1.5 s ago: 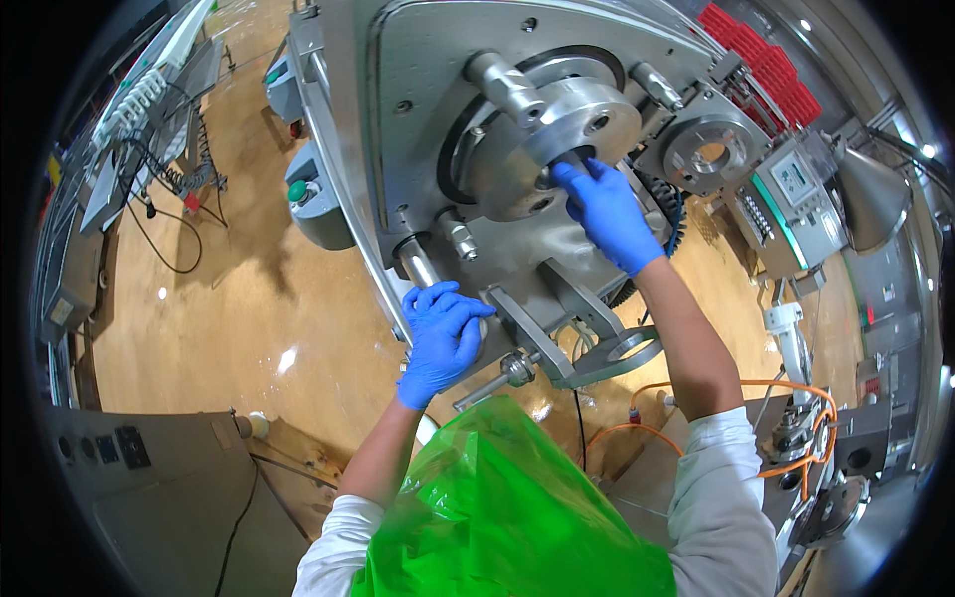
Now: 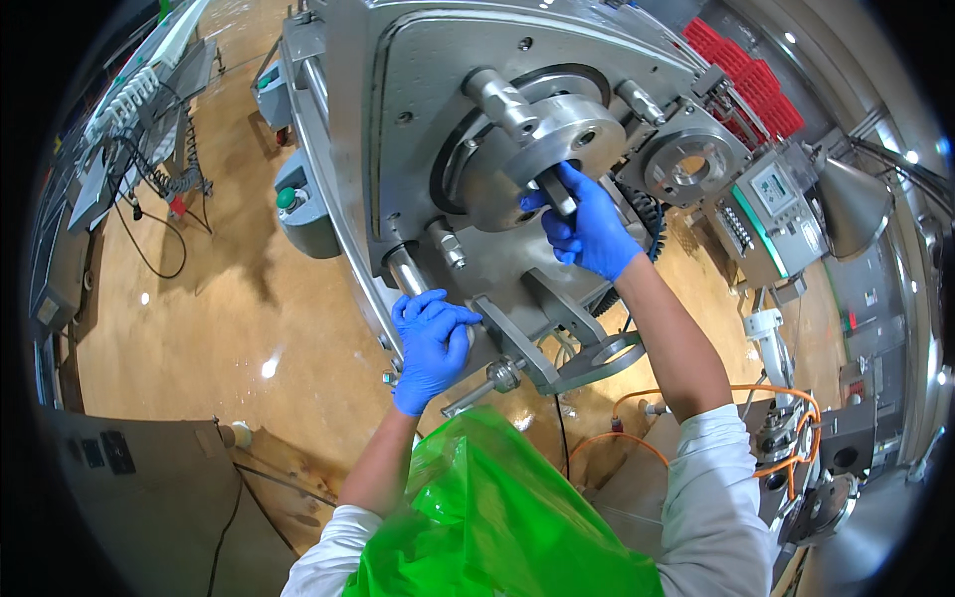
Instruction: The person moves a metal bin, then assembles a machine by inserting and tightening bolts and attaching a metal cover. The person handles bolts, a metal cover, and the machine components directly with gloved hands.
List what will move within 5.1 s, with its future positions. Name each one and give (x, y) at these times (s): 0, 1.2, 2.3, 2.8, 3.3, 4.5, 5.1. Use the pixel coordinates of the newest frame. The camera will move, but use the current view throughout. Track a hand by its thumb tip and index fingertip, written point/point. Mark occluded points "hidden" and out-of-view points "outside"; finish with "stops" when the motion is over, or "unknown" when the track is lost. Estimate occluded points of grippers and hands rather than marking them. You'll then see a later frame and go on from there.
left hand: (457, 329)/(474, 321) (467, 202)/(484, 199) (466, 200)/(489, 200) (476, 253)/(475, 238) (470, 257)/(474, 243) (469, 257)/(473, 245) (477, 257)/(474, 234)
right hand: (562, 166)/(535, 204) (556, 172)/(538, 202) (546, 175)/(532, 209) (551, 197)/(537, 202) (532, 202)/(537, 196) (536, 194)/(533, 198) (545, 183)/(544, 192)

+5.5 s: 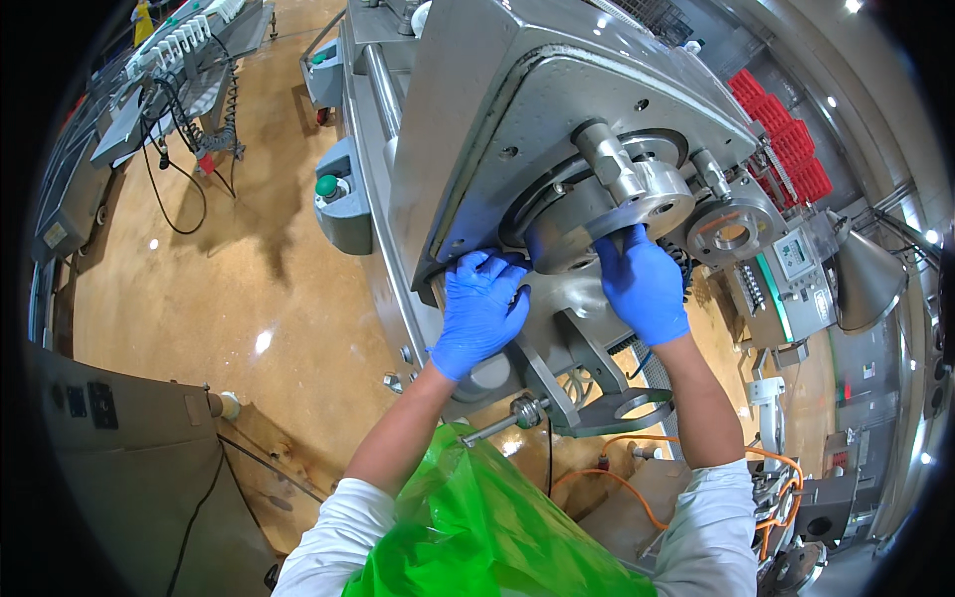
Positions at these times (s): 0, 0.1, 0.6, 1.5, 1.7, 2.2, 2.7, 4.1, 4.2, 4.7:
square steel drive shaft: (616, 243) (619, 251) (618, 250) (624, 251) (624, 251) (624, 251) (624, 251) (624, 251) (624, 251) (598, 230)
left hand: (521, 293)/(523, 269) (520, 292)/(522, 267) (522, 292)/(524, 267) (524, 290)/(522, 269) (528, 296)/(529, 272) (522, 298)/(529, 272) (526, 305)/(530, 273) (500, 256)/(491, 265) (499, 250)/(487, 260) (516, 265)/(507, 276)
right hand: (601, 234)/(603, 234) (623, 222)/(597, 244) (608, 235)/(600, 240) (658, 250)/(658, 216) (656, 235)/(656, 198) (658, 231)/(662, 187) (657, 228)/(665, 178) (665, 182)/(665, 173) (670, 193)/(680, 186) (598, 265)/(618, 252)

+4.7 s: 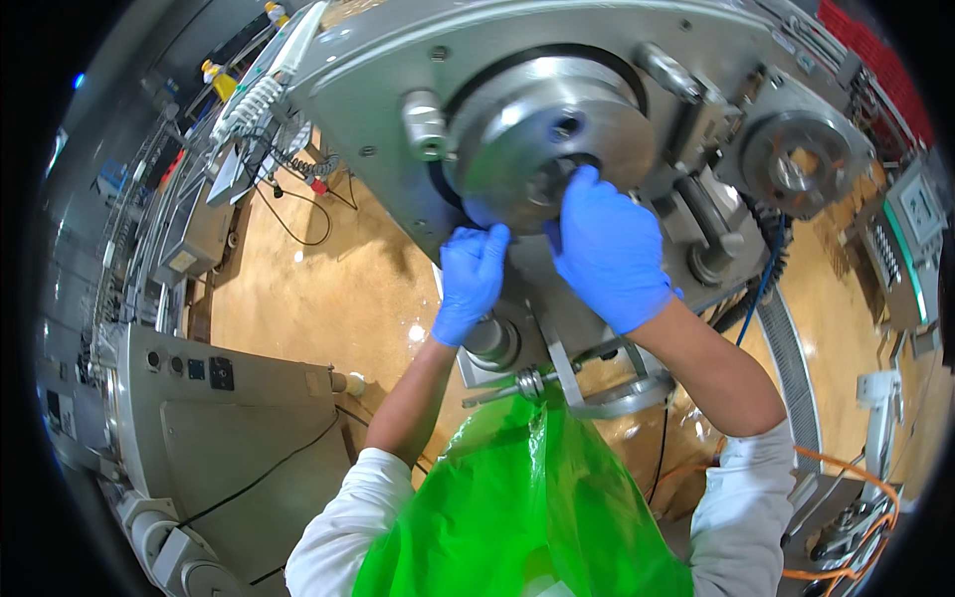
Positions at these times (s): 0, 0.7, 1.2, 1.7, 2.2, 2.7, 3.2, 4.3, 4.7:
square steel drive shaft: (564, 182) hidden hidden hidden hidden (601, 180) (597, 186) hidden hidden
left hand: (505, 234)/(506, 246) (513, 289)/(523, 263) (514, 291)/(527, 264) (505, 284)/(518, 264) (500, 283)/(513, 265) stops
right hand: (571, 220)/(590, 201) (608, 173)/(598, 199) (624, 222)/(633, 195) (611, 214)/(629, 183) (579, 198)/(600, 174) (578, 181)/(607, 177) (571, 205)/(596, 202) (574, 195)/(593, 196) (594, 185)/(602, 196)

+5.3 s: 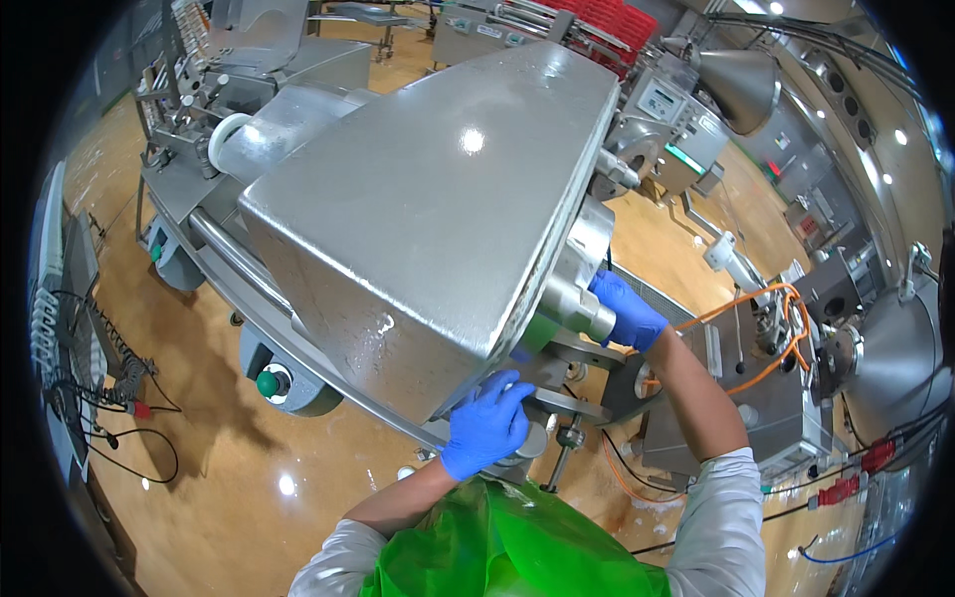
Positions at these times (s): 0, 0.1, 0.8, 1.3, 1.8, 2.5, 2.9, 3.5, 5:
right hand: (573, 277)/(567, 296) (566, 288)/(570, 290) (577, 306)/(568, 291) (578, 293)/(563, 290) (605, 303)/(595, 284) (599, 306)/(589, 289) (622, 173)/(590, 176) (602, 175)/(580, 170) (559, 312)/(557, 277)

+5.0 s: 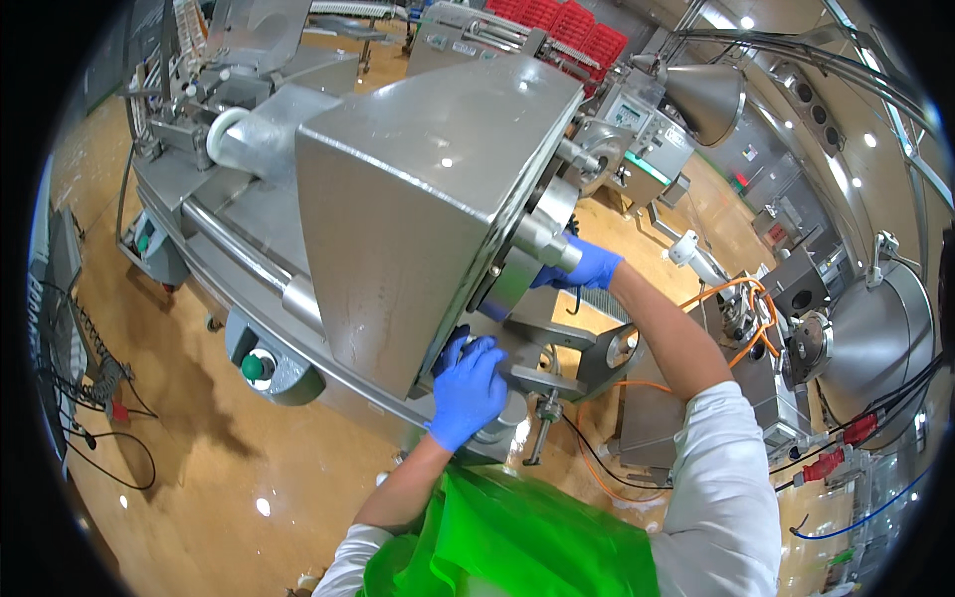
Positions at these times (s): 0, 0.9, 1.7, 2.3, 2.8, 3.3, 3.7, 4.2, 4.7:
hinged steel cover plate with round opening: (597, 154) (597, 154) (597, 154) (597, 154) (597, 154) (594, 184) (637, 229) (637, 258) (634, 268)
left hand: (490, 373)/(499, 357) (528, 341)/(528, 319) (543, 172)/(514, 167) (556, 199)/(561, 178) (525, 426)/(523, 411) (497, 516)/(491, 512) outside (429, 556)/(427, 550) (450, 575)/(444, 569)
right hand: (530, 284)/(527, 257) (600, 321)/(602, 339) (560, 305)/(559, 314) (519, 277)/(507, 279) (633, 131)/(629, 123) (632, 167)/(625, 171) (664, 223)/(660, 233) (637, 240)/(632, 238) (606, 248)/(604, 254)

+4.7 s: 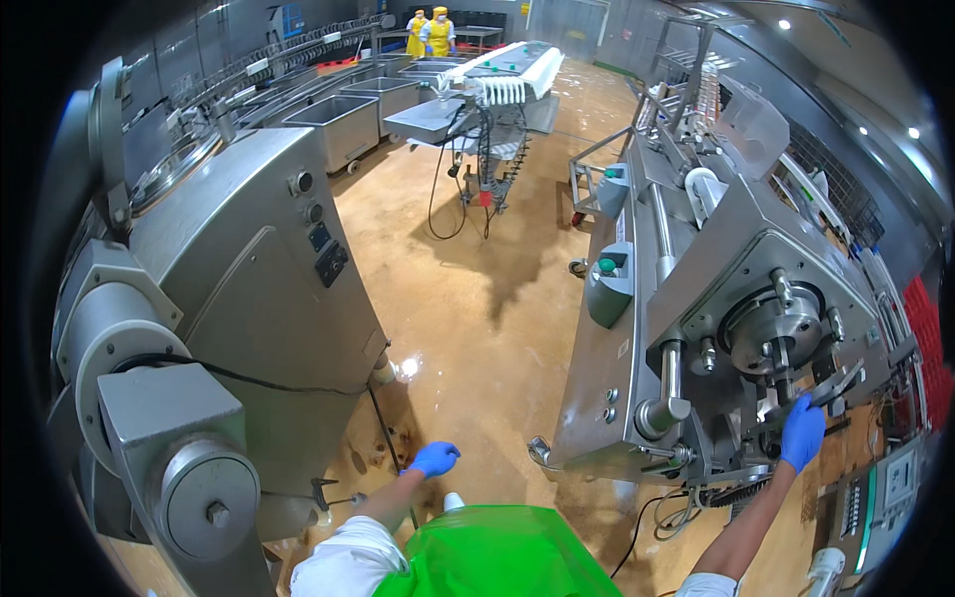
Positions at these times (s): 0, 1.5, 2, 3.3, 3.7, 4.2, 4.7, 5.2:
hinged steel cover plate with round opening: (813, 403) (765, 372) (753, 355) (737, 352) (762, 359) (756, 359) (757, 365) (757, 353)
left hand: (455, 456)/(459, 455) (732, 386)/(716, 382) (709, 357)/(708, 350) (704, 351)/(706, 343) (730, 340)/(713, 338) (727, 338)/(710, 335) (743, 341)/(729, 323) (728, 334)/(720, 308)
right hand: (810, 393)/(805, 416) (810, 362)/(813, 352) (811, 356)/(816, 347) (808, 352)/(811, 345) (815, 354)/(817, 350) (815, 350)/(816, 345) (820, 350)/(815, 351) (824, 359)/(841, 350)

